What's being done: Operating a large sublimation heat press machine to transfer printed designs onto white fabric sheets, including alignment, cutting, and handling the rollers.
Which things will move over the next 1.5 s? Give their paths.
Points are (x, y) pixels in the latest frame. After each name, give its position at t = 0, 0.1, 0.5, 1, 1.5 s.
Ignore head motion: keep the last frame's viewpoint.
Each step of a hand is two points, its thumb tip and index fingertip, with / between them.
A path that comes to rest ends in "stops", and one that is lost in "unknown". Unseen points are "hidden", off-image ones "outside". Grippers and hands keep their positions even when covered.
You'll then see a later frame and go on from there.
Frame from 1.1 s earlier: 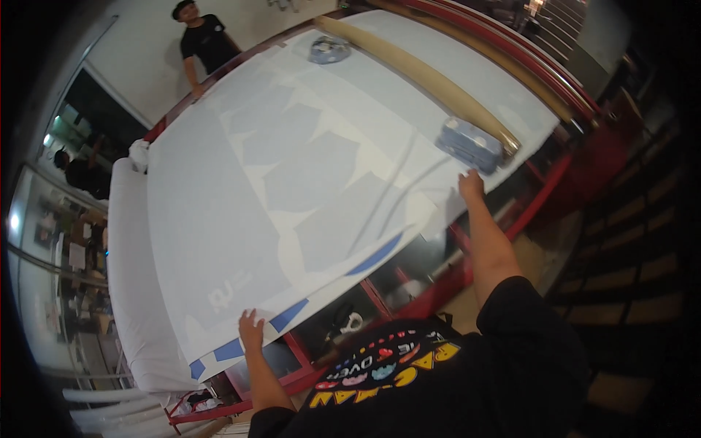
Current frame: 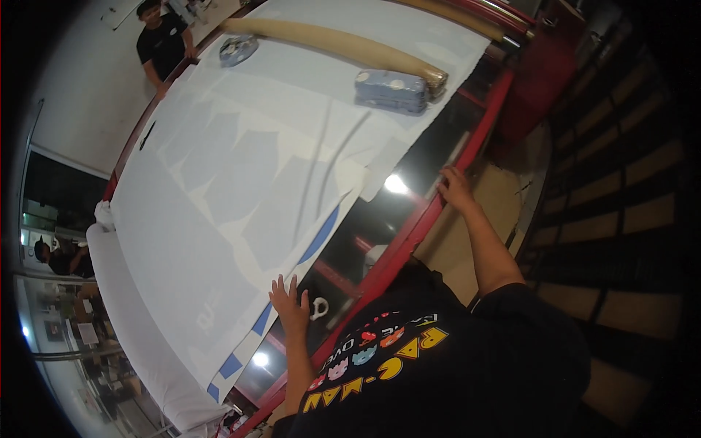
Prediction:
left hand: (306, 293)/(293, 277) (311, 280)/(295, 264) (335, 263)/(310, 255) (418, 179)/(400, 162) (424, 149)/(406, 140)
right hand: (440, 183)/(444, 171) (441, 176)/(444, 165) (453, 142)/(460, 136) (452, 143)/(457, 136) (485, 170)/(479, 158)

